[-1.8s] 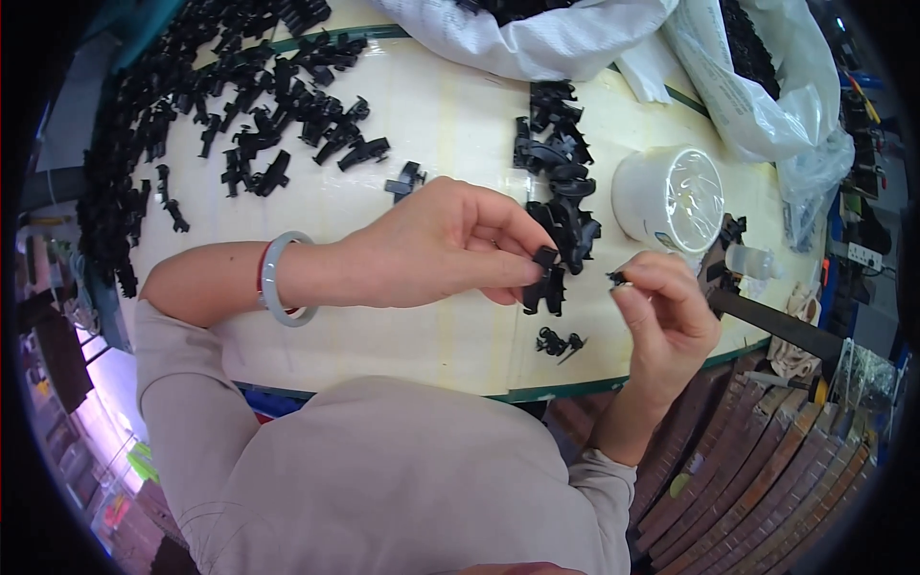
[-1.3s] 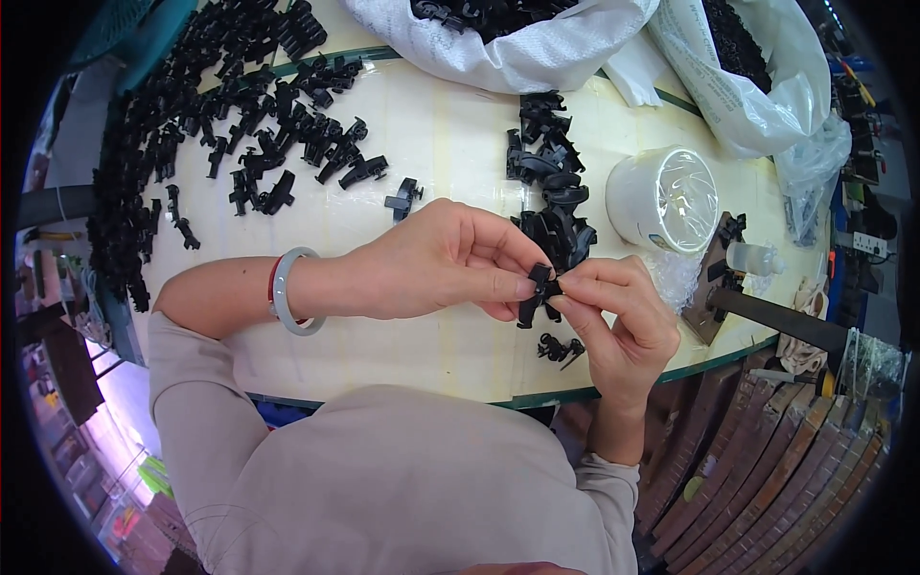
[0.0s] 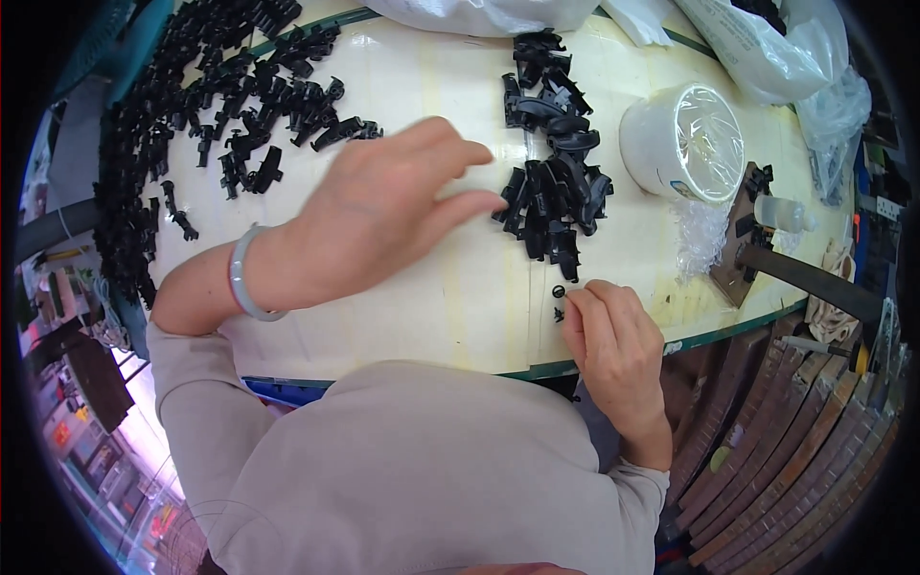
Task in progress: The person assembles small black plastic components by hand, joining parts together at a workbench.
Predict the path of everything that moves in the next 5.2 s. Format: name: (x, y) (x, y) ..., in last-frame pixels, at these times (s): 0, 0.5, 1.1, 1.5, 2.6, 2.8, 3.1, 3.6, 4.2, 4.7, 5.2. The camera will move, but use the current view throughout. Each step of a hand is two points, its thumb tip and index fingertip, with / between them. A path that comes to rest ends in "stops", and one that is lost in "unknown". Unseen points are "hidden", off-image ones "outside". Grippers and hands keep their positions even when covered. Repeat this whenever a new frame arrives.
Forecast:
black curved plastic clip: (510, 194) (503, 202) (501, 213) (521, 234) (519, 254) (510, 264) (515, 263) (541, 246) (539, 250) (533, 255) (438, 152)
small black plastic wheel pin: hidden (641, 259) (646, 259) (637, 267) (712, 223) (715, 159) (704, 142) (658, 232) (563, 240) (552, 242) (456, 150)
left hand: (472, 198)/(478, 161) (496, 235)/(513, 180) (497, 248)/(498, 202) (515, 255)/(526, 215) (505, 257)/(524, 234) (499, 270)/(535, 242) (510, 268)/(543, 247) (531, 247)/(555, 221) (529, 246)/(551, 225) (522, 252)/(546, 227) (424, 145)/(439, 125)
right hand: (582, 305)/(582, 297) (658, 259)/(651, 251) (657, 256)/(646, 231) (645, 276)/(638, 247) (708, 240)/(727, 221) (726, 185)/(730, 162) (721, 161)/(721, 144) (659, 245)/(675, 230) (573, 258)/(583, 243) (567, 263)/(569, 245) (615, 316)/(625, 298)

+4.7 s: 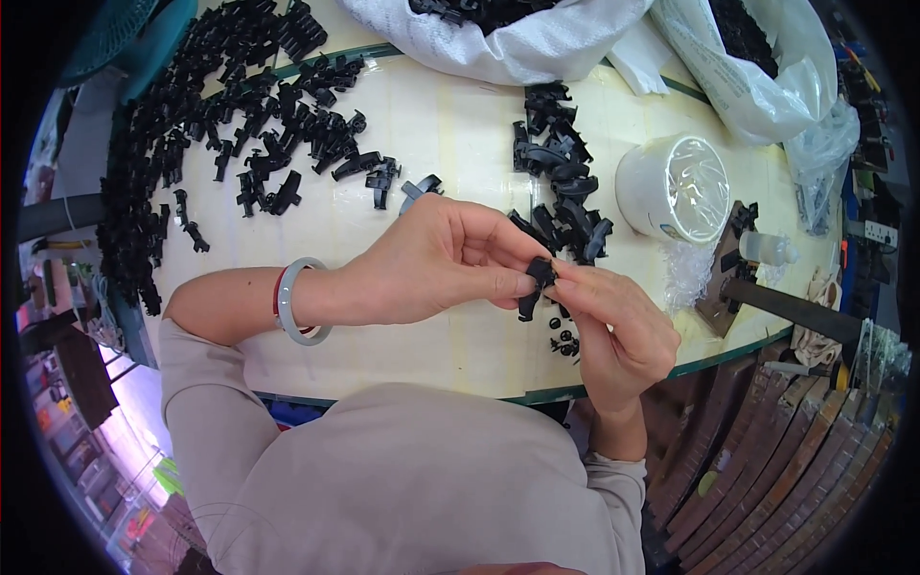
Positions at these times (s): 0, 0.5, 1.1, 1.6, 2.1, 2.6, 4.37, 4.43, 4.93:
black curved plastic clip: (533, 287) (448, 187) hidden hidden (446, 170) stops
black curved plastic clip: hidden (521, 225) (521, 225) (527, 239) (511, 258) (528, 282) (548, 276) stops
small black plastic wheel pin: (551, 276) (464, 186) hidden hidden hidden hidden hidden hidden hidden
small black plastic wheel pin: hidden hidden (619, 320) (639, 291) (645, 288) (659, 290) (573, 275) (570, 275) (564, 270)
left hand: (523, 284)/(546, 262) (435, 180)/(450, 161) (487, 232)/(508, 197) (508, 236)/(525, 224) (500, 271)/(537, 244) (505, 287)/(550, 239) (532, 277)/(557, 260) stops
right hand: (564, 295)/(567, 279) (607, 344)/(616, 327) (618, 330)/(629, 321) (647, 301)/(641, 265) (647, 297)/(647, 266) (667, 300)/(664, 273) (578, 285)/(595, 263) (571, 285)/(587, 261) (562, 283)/(577, 259)

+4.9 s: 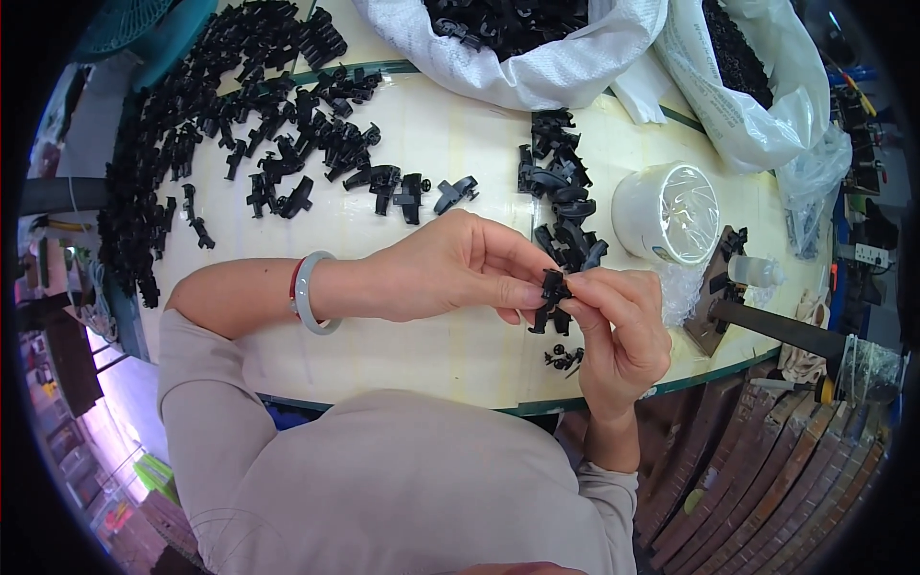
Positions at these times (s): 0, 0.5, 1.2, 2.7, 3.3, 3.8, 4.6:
black curved plastic clip: (548, 299) (549, 299) (549, 298) (479, 231) (432, 194) stops
small black plastic wheel pin: (563, 290) (563, 290) (563, 289) (494, 225) hidden hidden hidden
small black plastic wheel pin: hidden hidden hidden hidden hidden (646, 321) (691, 275)
left hand: (534, 298)/(558, 285) (536, 297)/(559, 284) (537, 297)/(559, 284) (468, 232)/(482, 213) (495, 278)/(520, 244) (493, 295)/(502, 278) (501, 284)/(512, 274)
right hand: (561, 302)/(576, 281) (558, 301)/(577, 280) (558, 300)/(577, 280) (623, 315)/(651, 289) (618, 344)/(625, 336) (653, 324)/(654, 306) (694, 287)/(707, 273)

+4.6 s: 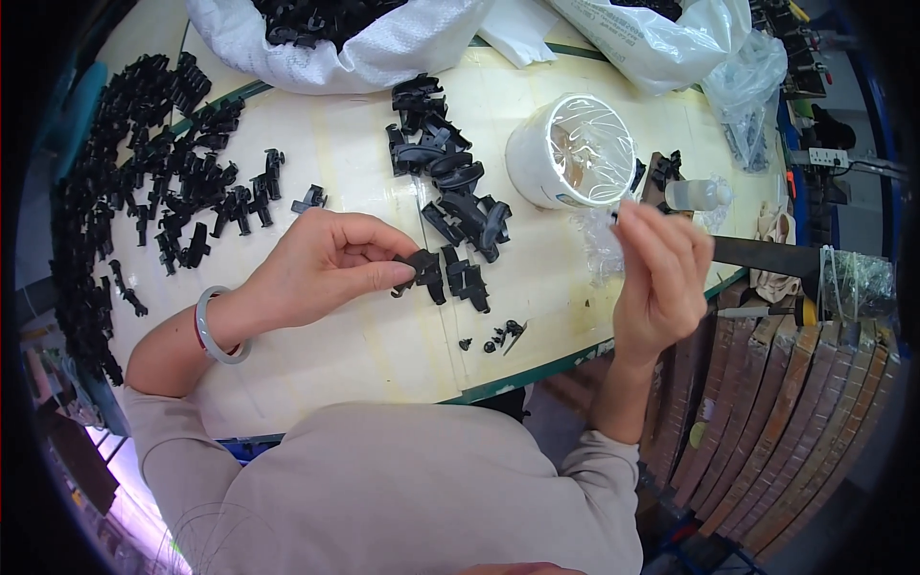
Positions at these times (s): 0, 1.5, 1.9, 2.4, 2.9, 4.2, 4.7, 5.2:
black curved plastic clip: (411, 270) (447, 273) (443, 281) (344, 204) (333, 206) stops
black curved plastic clip: (434, 279) (434, 279) (434, 279) (434, 279) (434, 272) (428, 290) (404, 314) (383, 337)
small black plastic wheel pin: (615, 216) (458, 261) (452, 266) (362, 196) hidden hidden hidden hidden
small black plastic wheel pin: hidden hidden hidden hidden (519, 329) (606, 156) (616, 219) (541, 295)
left hand: (403, 274)/(415, 260) (426, 280)/(445, 261) (426, 285)/(440, 267) (335, 213)/(336, 189) (427, 285)/(436, 238) (424, 264)/(433, 243) (422, 304)/(436, 286) (367, 339)/(384, 317)
right hand: (622, 228)/(632, 210) (459, 277)/(465, 255) (455, 280)/(457, 258) (492, 361)/(489, 334) (529, 339)/(527, 326) (623, 173)/(625, 154) (622, 229)/(636, 214) (542, 301)/(560, 289)

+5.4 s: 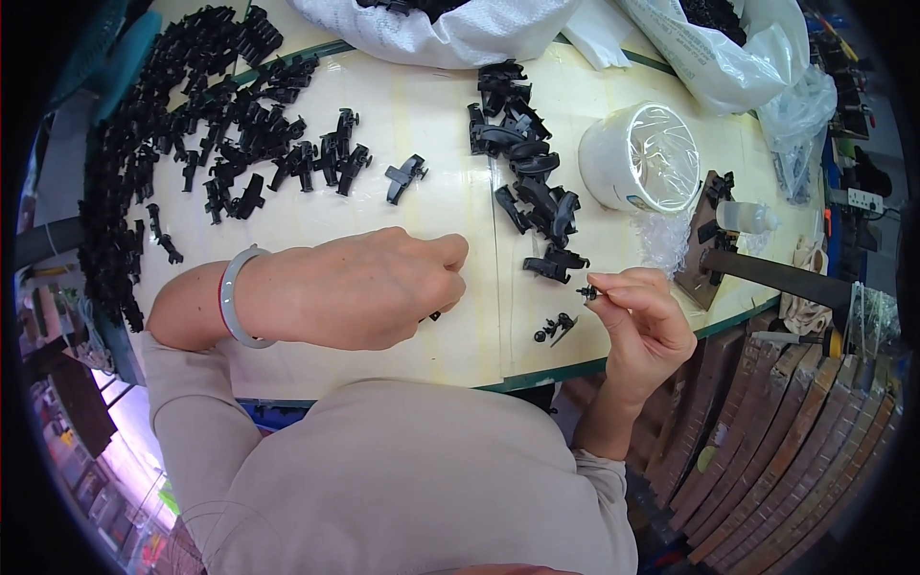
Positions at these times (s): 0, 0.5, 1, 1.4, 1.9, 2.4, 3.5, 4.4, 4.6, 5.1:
black curved plastic clip: (434, 312) (444, 295) (512, 275) (532, 258) (528, 268) (474, 220) (376, 177) stops
black curved plastic clip: (512, 208) (512, 208) (512, 208) (512, 208) (512, 208) (512, 208) (512, 208) (518, 226) (513, 238) (500, 268)
small black plastic wheel pin: (588, 292) (674, 170) (665, 196) (558, 259) (547, 256) (488, 207) hidden hidden hidden hidden
small black plastic wheel pin: hidden hidden hidden hidden hidden hidden hidden (671, 195) (658, 163) (645, 253)
left hand: (401, 306)/(421, 301) (421, 289)/(441, 282) (503, 279)/(516, 265) (519, 259)/(537, 251) (515, 268)/(534, 255) (461, 228)/(473, 206) (505, 514)/(566, 507) (488, 218)/(524, 202) (479, 241)/(503, 227) (476, 280)/(493, 250)
right hand: (587, 298)/(608, 289) (686, 187)/(696, 180) (668, 207)/(680, 193) (567, 270)/(586, 259) (554, 270)/(567, 255) (580, 264)/(601, 236) (580, 314)/(584, 298) (676, 212)/(690, 201) (669, 178)/(676, 164) (646, 268)/(660, 251)

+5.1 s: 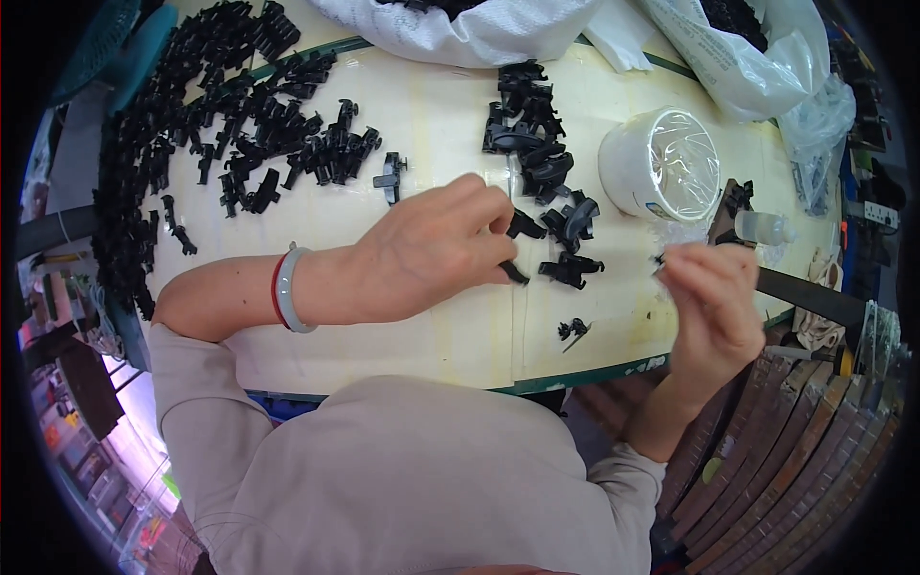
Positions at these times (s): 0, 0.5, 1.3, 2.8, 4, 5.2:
black curved plastic clip: (513, 270) (497, 298) (515, 298) hidden (411, 195) (411, 195)
black curved plastic clip: (525, 224) (525, 224) (525, 224) (525, 227) (509, 295) (526, 268)
small black plastic wheel pin: (660, 260) (598, 300) (539, 293) hidden hidden hidden
small black plastic wheel pin: hidden hidden hidden hidden (592, 272) (671, 166)
left hand: (488, 282)/(506, 253) (488, 313)/(515, 291) (505, 295)/(529, 285) (499, 238)/(517, 209) (507, 316)/(529, 290) (519, 269)/(534, 253)
right hand: (660, 276)/(675, 260) (596, 308)/(610, 297) (540, 305)/(553, 291) (593, 349)/(590, 346) (594, 284)/(600, 267) (700, 189)/(709, 170)

